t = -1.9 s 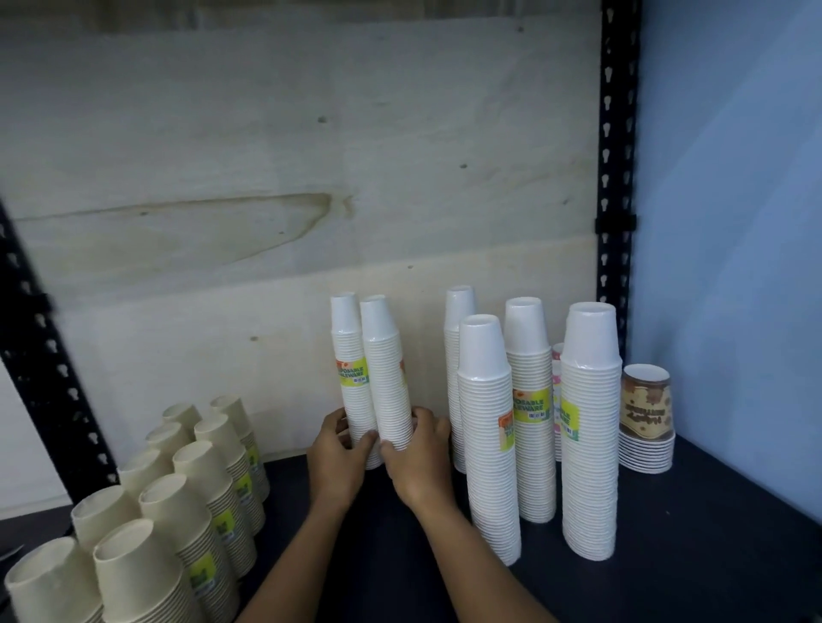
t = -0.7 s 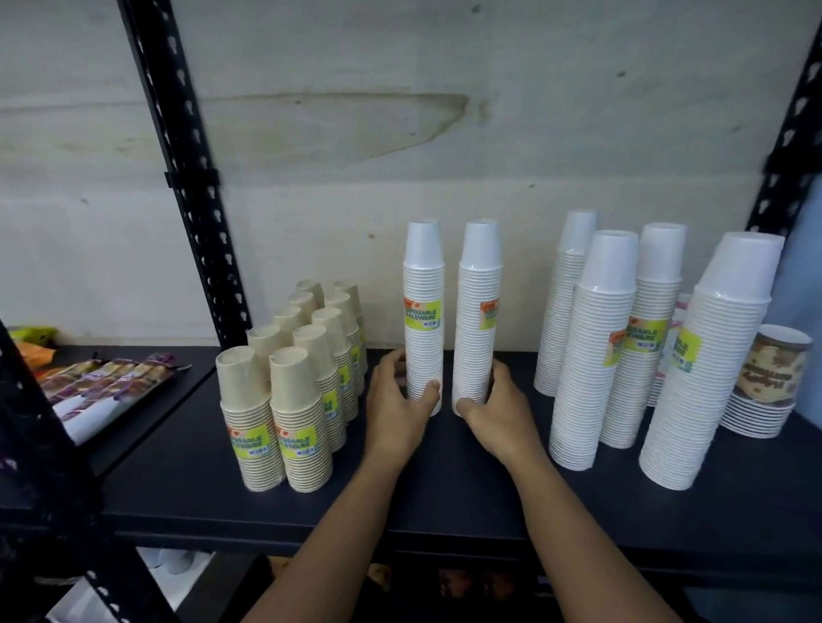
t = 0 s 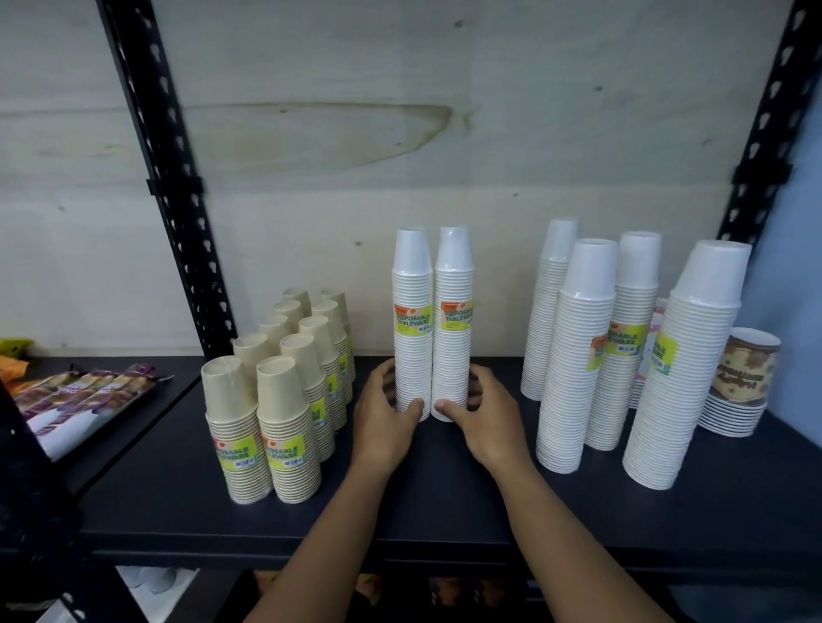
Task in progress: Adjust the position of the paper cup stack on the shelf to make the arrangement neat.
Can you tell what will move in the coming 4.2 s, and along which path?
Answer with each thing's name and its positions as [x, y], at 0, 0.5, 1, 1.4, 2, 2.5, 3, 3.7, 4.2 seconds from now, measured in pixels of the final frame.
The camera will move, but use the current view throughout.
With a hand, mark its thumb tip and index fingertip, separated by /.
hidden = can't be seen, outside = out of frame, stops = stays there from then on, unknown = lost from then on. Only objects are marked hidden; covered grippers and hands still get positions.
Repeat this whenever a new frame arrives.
tall white paper cup stack: [412, 325] [415, 323] [413, 235] stops
tall white paper cup stack: [575, 356] [575, 356] [575, 356] [575, 356] [573, 360] [555, 355] [434, 346] [418, 355] [418, 347]
tall white paper cup stack: [685, 365] [685, 365] [685, 365] [685, 365] [682, 370] [668, 355] [511, 346] [465, 353] [463, 347]
left hand: [421, 402]/[396, 359] [420, 402]/[401, 361] [429, 435]/[417, 446] [548, 465]/[523, 449] [606, 440]/[542, 402] [572, 433]/[528, 401] [455, 422]/[418, 382] [438, 426]/[406, 389] [423, 423]/[396, 389]
right hand: [437, 403]/[460, 366] [438, 403]/[461, 371] [466, 447]/[480, 448] [595, 520]/[622, 540] [646, 437]/[702, 410] [626, 423]/[673, 395] [492, 415]/[522, 375] [455, 421]/[483, 377] [460, 423]/[480, 385]

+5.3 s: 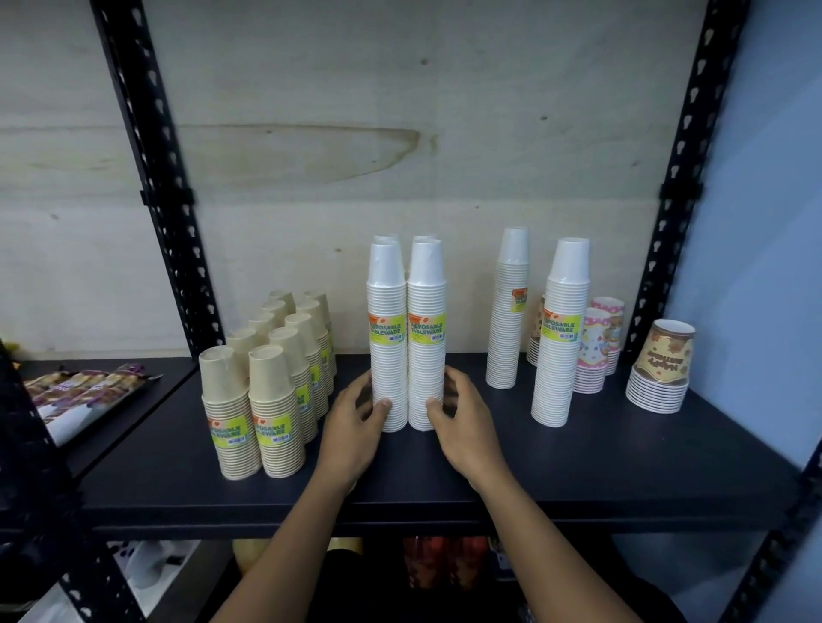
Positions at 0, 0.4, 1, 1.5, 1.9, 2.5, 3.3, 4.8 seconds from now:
tall white paper cup stack: [509, 308] [509, 308] [509, 308] [509, 308] [507, 309] [512, 313] [453, 348] [383, 352]
tall white paper cup stack: [560, 331] [560, 331] [560, 331] [560, 331] [564, 335] [571, 335] [516, 348] [430, 354]
left hand: [388, 400]/[376, 366] [390, 401]/[373, 368] [454, 451]/[452, 459] [516, 400]/[494, 389] [527, 358]/[497, 338] [527, 346]/[500, 330] [475, 396]/[436, 361] [386, 429]/[365, 385]
right hand: [429, 398]/[442, 364] [427, 399]/[441, 366] [480, 435]/[499, 459] [565, 426]/[584, 425] [544, 386]/[570, 355] [558, 390]/[576, 361] [499, 413]/[519, 373] [430, 429]/[448, 398]

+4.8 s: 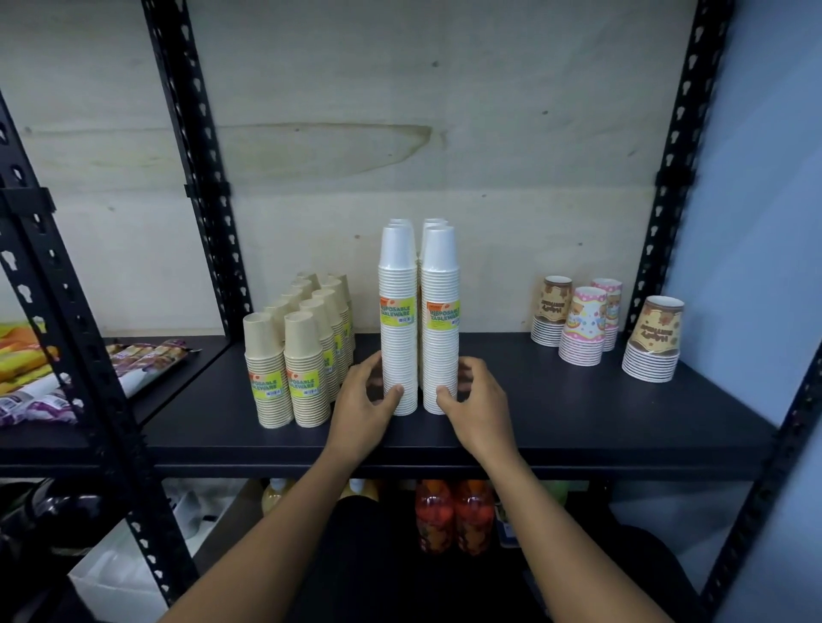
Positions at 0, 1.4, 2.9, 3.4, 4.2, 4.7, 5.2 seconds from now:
brown birthday cup stack: [551, 311] [551, 311] [544, 316] [532, 315] [517, 347] [518, 340] [520, 335]
brown birthday cup stack: [655, 338] [655, 338] [663, 328] [643, 330] [593, 350] [567, 336] [566, 332]
left hand: [401, 387]/[383, 350] [481, 425]/[469, 428] [564, 288]/[571, 280] [541, 286]/[537, 252] [532, 389]/[484, 335] [523, 378]/[494, 339] [520, 378]/[490, 339]
right hand: [439, 388]/[455, 362] [522, 416]/[538, 424] [652, 326]/[663, 296] [623, 329]/[647, 299] [582, 391]/[595, 339] [560, 378]/[567, 342] [558, 377]/[566, 342]

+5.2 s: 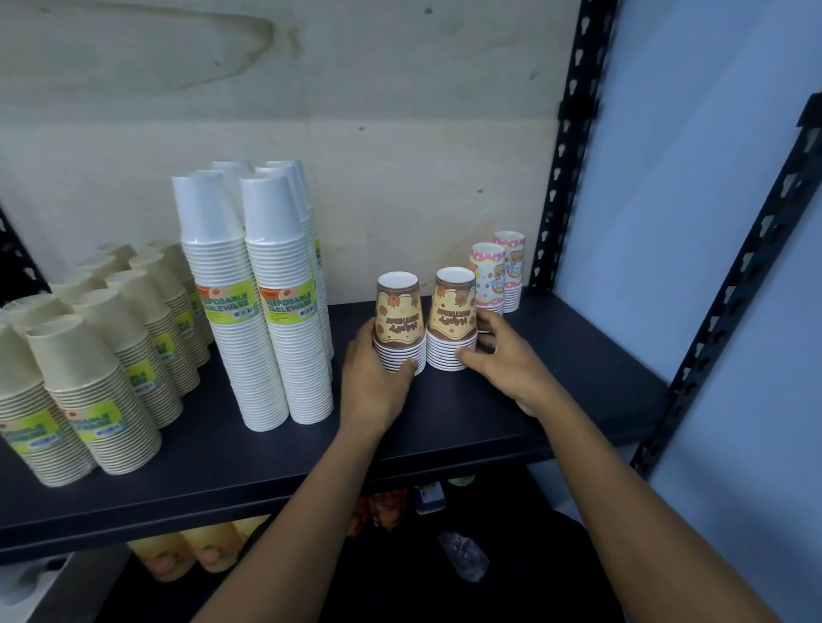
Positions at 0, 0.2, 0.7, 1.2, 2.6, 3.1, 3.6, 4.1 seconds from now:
brown birthday cup stack: [452, 319] [453, 318] [475, 339] stops
pink rainbow cup stack: [487, 279] [487, 279] [487, 279] [487, 279] [532, 248] [482, 283] [408, 381] [409, 373]
pink rainbow cup stack: [510, 270] [510, 270] [510, 270] [510, 270] [583, 259] [564, 303] [474, 371] [472, 366]
left hand: [414, 362]/[378, 316] [414, 361]/[378, 315] [406, 372]/[354, 340] [553, 327]/[525, 315] [556, 213]/[529, 170] [508, 232]/[469, 210] [425, 350]/[396, 321] [436, 431]/[364, 352]
right hand: [457, 354]/[466, 312] [458, 354]/[465, 313] [483, 350]/[486, 325] [565, 337]/[572, 335] [577, 238]/[592, 207] [556, 276]/[573, 238] [467, 354]/[485, 309] [461, 425]/[495, 345]

